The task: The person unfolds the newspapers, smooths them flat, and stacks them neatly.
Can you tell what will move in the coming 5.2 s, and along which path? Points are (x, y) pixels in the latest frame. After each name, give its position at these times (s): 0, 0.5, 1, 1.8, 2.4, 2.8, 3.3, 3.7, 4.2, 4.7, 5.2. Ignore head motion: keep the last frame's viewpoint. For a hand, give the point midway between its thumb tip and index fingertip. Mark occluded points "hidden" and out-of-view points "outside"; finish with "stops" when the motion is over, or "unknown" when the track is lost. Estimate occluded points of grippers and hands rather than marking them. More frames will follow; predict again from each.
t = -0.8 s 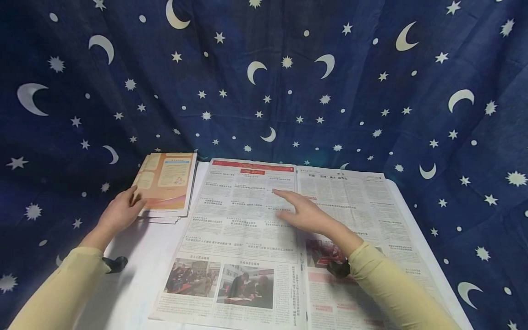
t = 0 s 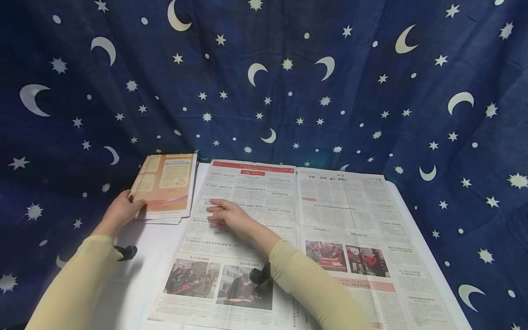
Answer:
newspaper with orange back page: (163, 185) (164, 186) (167, 177) (223, 185) (270, 198) (288, 205) (291, 208) (291, 212) (291, 211) (290, 209) (289, 207)
left hand: (133, 196) (132, 201) (136, 189) (195, 195) (246, 204) (265, 209) (272, 212) (271, 216) (272, 225) (271, 229) (271, 229)
right hand: (211, 208) (201, 212) (203, 207) (249, 192) (297, 204) (315, 211) (318, 213) (317, 216) (317, 216) (317, 212) (314, 216)

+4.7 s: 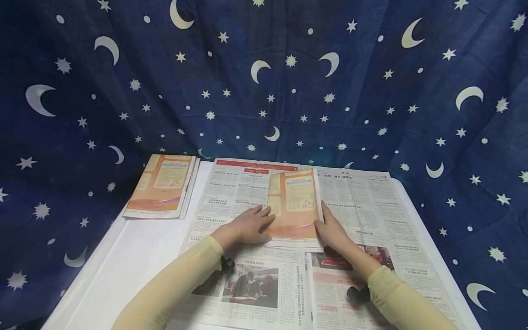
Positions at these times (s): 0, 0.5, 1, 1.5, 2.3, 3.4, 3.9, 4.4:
newspaper with orange back page: (294, 207) (294, 205) (294, 205) (290, 201) (270, 199) (265, 203) (268, 207) (275, 216)
right hand: (322, 210) (319, 215) (317, 227) (308, 213) (252, 195) (294, 200) (332, 207) (331, 212)

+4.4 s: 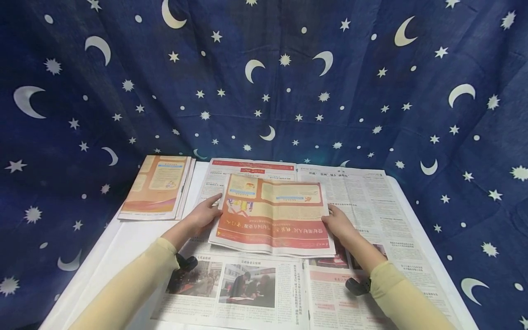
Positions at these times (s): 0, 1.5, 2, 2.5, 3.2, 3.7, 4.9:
newspaper with orange back page: (271, 215) (278, 223) (276, 222) (276, 222) (275, 226) (275, 226) (281, 221)
left hand: (221, 202) (235, 223) (233, 228) (235, 219) (231, 201) (233, 197) (235, 186)
right hand: (327, 211) (332, 218) (316, 233) (316, 247) (327, 215) (330, 196) (339, 190)

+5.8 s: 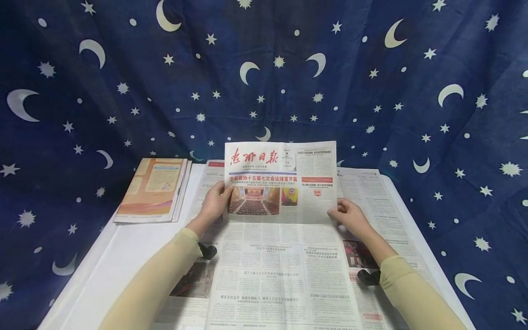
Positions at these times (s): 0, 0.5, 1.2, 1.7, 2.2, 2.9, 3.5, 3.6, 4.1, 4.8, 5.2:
left hand: (234, 186) (237, 186) (239, 191) (240, 195) (239, 198) (239, 192) (298, 236) stops

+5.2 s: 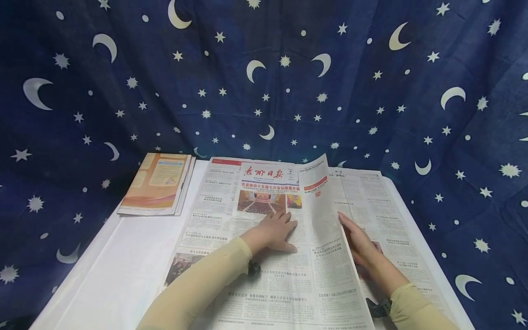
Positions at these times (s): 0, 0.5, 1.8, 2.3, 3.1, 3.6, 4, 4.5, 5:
newspaper with orange back page: (289, 234) (288, 234) (295, 238) (302, 236) (287, 233) (278, 228) (291, 228) (296, 232) (297, 233)
right hand: (338, 214) (338, 210) (330, 204) (337, 201) (364, 206) (393, 202) (414, 203) (419, 217) (419, 225)

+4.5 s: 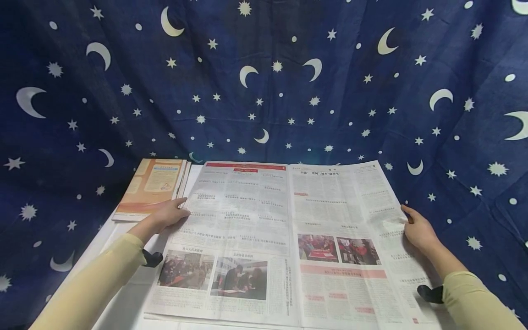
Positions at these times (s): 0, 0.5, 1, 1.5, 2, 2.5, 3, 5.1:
left hand: (187, 206) (189, 208) (190, 208) (190, 207) (190, 208) (189, 209) (172, 192) unknown
right hand: (412, 216) (413, 224) (410, 229) (410, 229) (409, 229) (409, 230) (400, 214) (221, 205)

